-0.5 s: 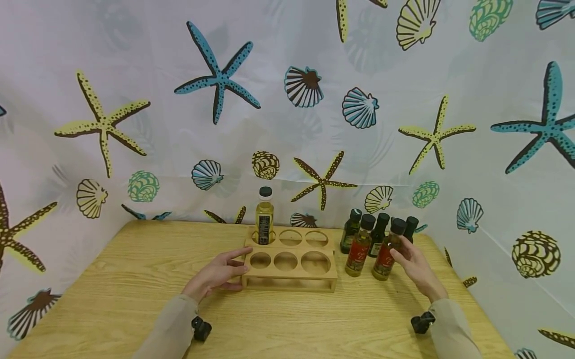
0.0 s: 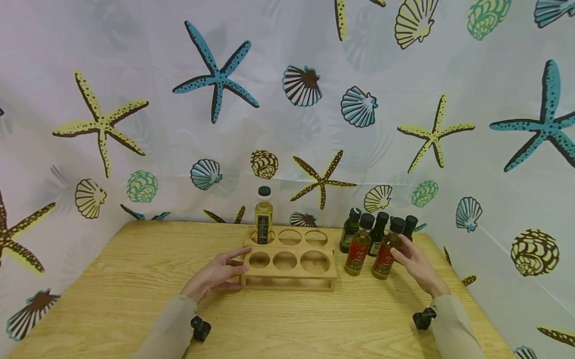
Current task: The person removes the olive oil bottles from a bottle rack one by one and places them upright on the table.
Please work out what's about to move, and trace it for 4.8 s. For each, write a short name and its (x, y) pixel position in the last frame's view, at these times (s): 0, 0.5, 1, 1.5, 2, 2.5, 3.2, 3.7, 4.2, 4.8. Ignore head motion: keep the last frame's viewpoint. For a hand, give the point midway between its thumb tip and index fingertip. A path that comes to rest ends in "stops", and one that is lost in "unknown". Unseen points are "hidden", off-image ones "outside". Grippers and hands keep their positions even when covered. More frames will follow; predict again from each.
right hand: (369, 234) (372, 231) (373, 234) (359, 237) (334, 243) (307, 245) (284, 233) (270, 227) (255, 206) (254, 203)

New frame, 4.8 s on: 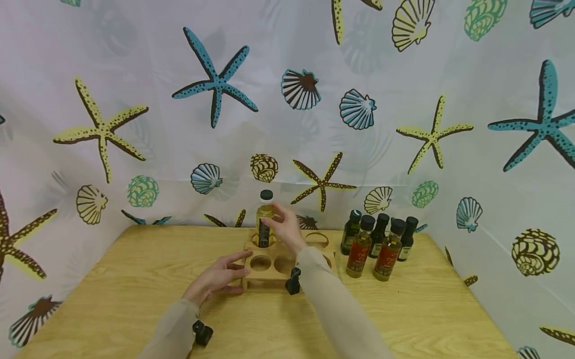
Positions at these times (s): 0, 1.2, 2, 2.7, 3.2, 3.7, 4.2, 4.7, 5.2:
large yellow olive oil bottle with black label: (265, 220) (329, 227) (375, 237) (396, 241) (406, 245) (414, 247) (417, 250) stops
right hand: (254, 206) (316, 207) (356, 217) (378, 217) (387, 222) (395, 225) (399, 229) stops

